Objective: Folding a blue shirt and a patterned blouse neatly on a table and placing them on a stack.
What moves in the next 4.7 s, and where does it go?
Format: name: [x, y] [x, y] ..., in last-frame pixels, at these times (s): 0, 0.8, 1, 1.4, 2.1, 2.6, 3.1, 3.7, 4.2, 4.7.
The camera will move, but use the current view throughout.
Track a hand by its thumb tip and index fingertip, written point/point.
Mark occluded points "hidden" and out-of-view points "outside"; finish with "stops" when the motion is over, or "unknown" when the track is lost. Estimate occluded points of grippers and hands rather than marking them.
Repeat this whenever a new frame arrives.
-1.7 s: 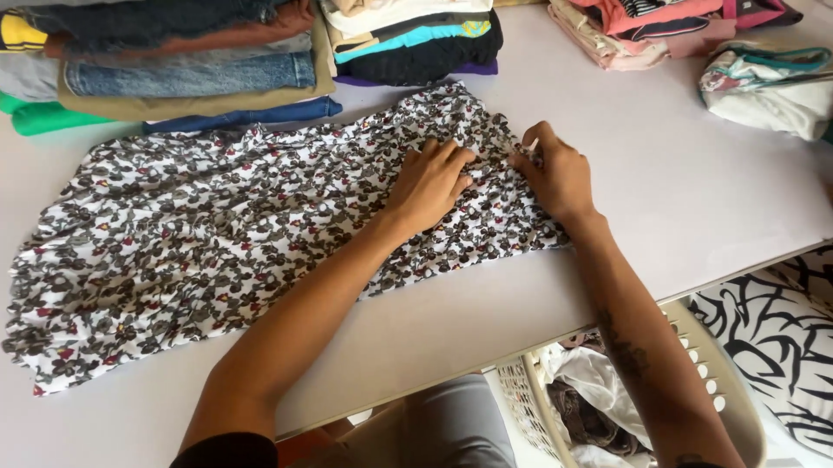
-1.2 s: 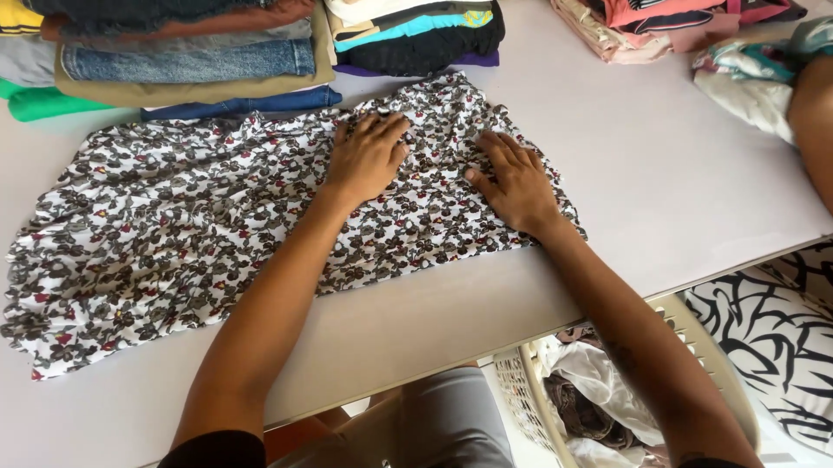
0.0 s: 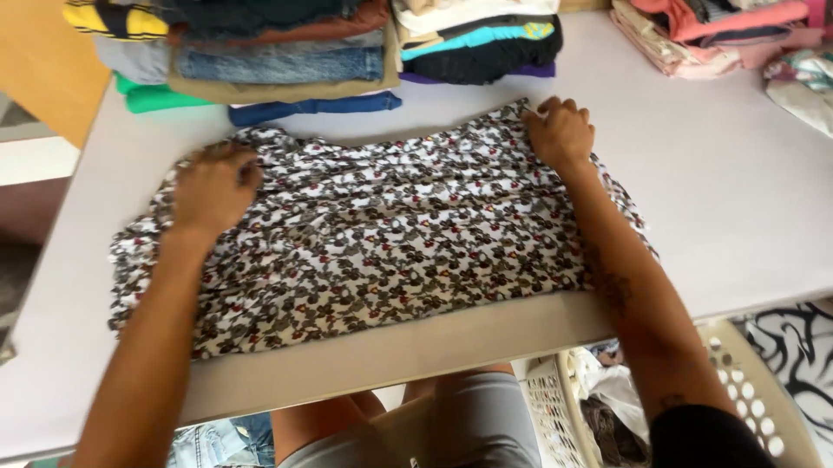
floral patterned blouse: [384, 227] [381, 229] [381, 229] [352, 242] [360, 241] [361, 243] [399, 225] [399, 220] [384, 235] [385, 235]
left hand: [261, 168]/[255, 146] [279, 255]/[311, 241] [258, 321]/[242, 264] [130, 344]/[118, 334] [132, 333]/[129, 337] [116, 356]/[94, 324] [239, 238]/[212, 235] [221, 243]/[206, 242] [202, 197]/[192, 197] [237, 129]/[234, 131]
right hand: [528, 115]/[544, 111] [477, 174]/[484, 145] [478, 237]/[471, 191] [477, 235]/[485, 185] [434, 281]/[422, 245] [303, 352]/[286, 340] [318, 238]/[336, 222] [361, 228]/[365, 199] [486, 193]/[479, 170] [529, 104]/[538, 104]

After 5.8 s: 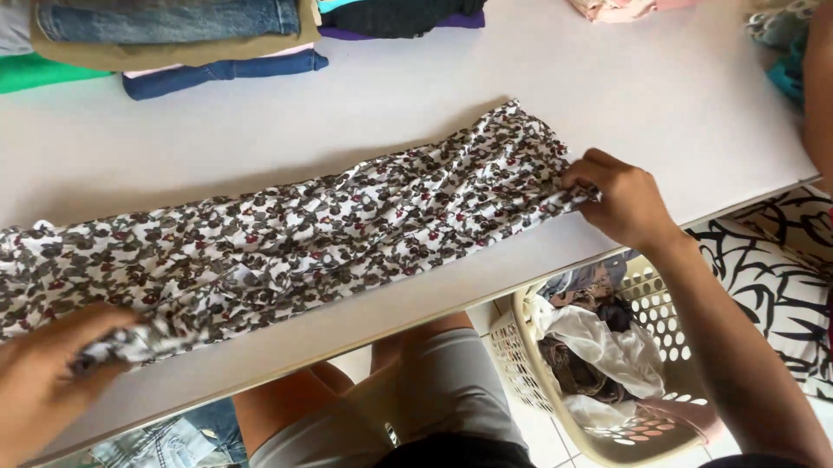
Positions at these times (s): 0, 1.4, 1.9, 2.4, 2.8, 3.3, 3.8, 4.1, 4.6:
floral patterned blouse: [293, 247] [325, 248] [319, 227] [341, 229] [340, 240] [326, 238] [341, 196] [343, 188] [350, 184]
left hand: [124, 359]/[138, 321] [351, 206]/[362, 194] [517, 143]/[522, 115] [494, 125]/[511, 102] [441, 137]/[451, 116] [199, 215]/[196, 207] [176, 164]/[164, 174] [258, 166]/[258, 145] [185, 185]/[193, 188]
right hand: [584, 197]/[566, 186] [549, 130]/[559, 137] [562, 146]/[568, 148] [504, 169]/[504, 127] [481, 148]/[486, 130] [495, 113]/[501, 114] [504, 92]/[521, 100] [471, 93]/[483, 65] [447, 107]/[464, 70]

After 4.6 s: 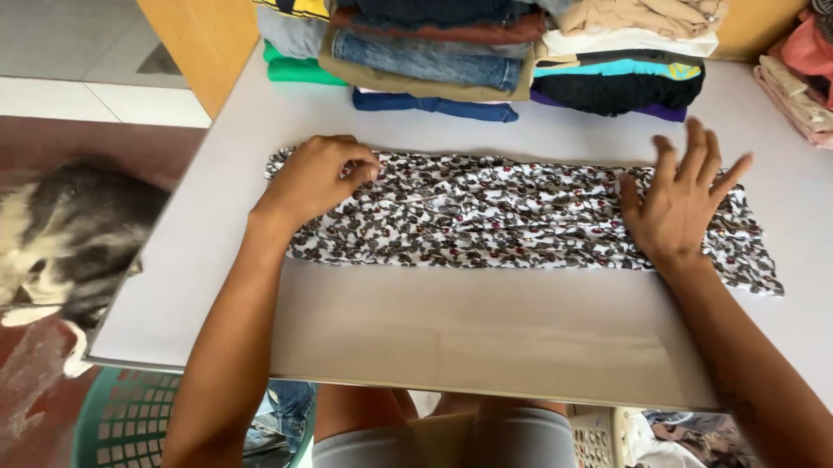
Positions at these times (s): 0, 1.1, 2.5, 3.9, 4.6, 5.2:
floral patterned blouse: [508, 214] [500, 217] [500, 214] [489, 213] [488, 209] [468, 215]
left hand: [379, 171]/[381, 176] [388, 167]/[388, 158] [443, 201]/[453, 170] [447, 228]/[443, 171] [498, 209]/[504, 162] [579, 242]/[571, 195]
right hand: [619, 175]/[650, 146] [467, 171]/[477, 156] [463, 194]/[463, 167] [690, 205]/[742, 218] [708, 202]/[733, 222] [682, 136]/[700, 120]

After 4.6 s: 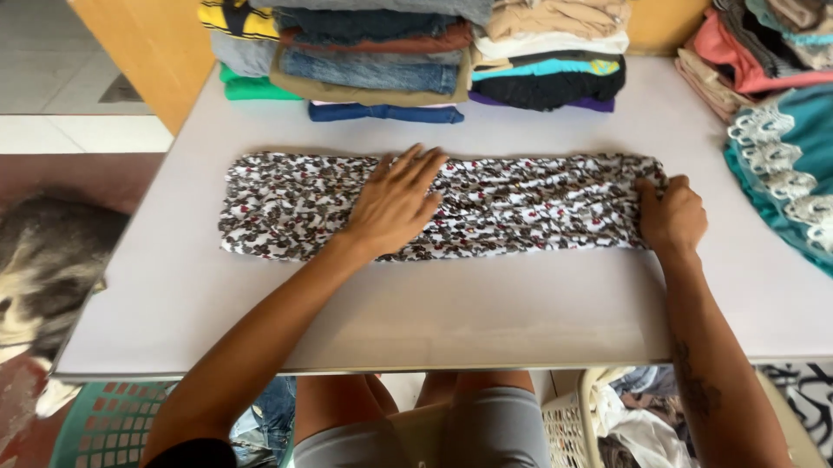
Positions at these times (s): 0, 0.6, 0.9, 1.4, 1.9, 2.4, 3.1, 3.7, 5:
floral patterned blouse: [449, 205] [422, 209] [390, 207] [374, 211] [382, 205] [383, 207] [416, 207] [370, 195] [421, 200]
left hand: [444, 199]/[446, 156] [521, 223]/[513, 182] [507, 219]/[505, 190] [458, 225]/[467, 215] [400, 177]/[403, 148] [438, 221]/[431, 181] [219, 158]/[229, 164] [306, 174]/[297, 188] [366, 171]/[358, 151]
right hand: [640, 179]/[665, 195] [598, 120]/[611, 105] [412, 199]/[425, 165] [479, 174]/[465, 166] [445, 204]/[441, 173] [511, 189]/[540, 195] [519, 136]/[550, 129] [315, 112]/[344, 103] [442, 181]/[440, 151]

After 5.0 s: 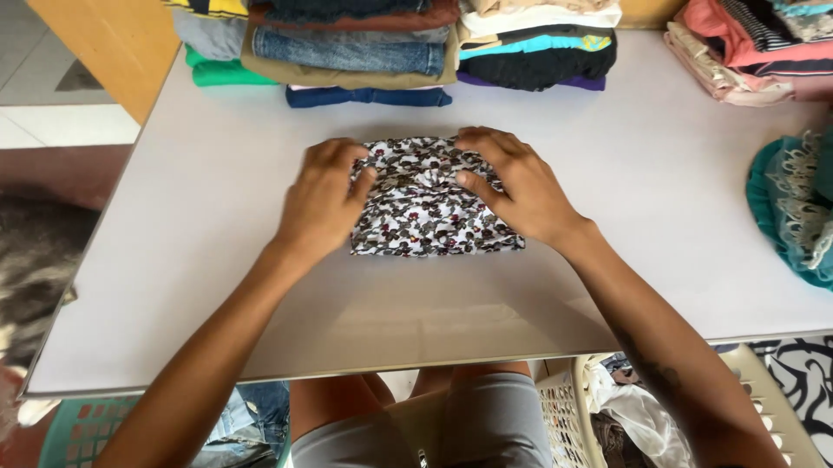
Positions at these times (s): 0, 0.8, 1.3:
left hand: [375, 169]/[364, 148] [386, 169]/[361, 143] [440, 239]/[452, 165]
right hand: [457, 179]/[453, 147] [480, 179]/[510, 183] [481, 169]/[496, 142]

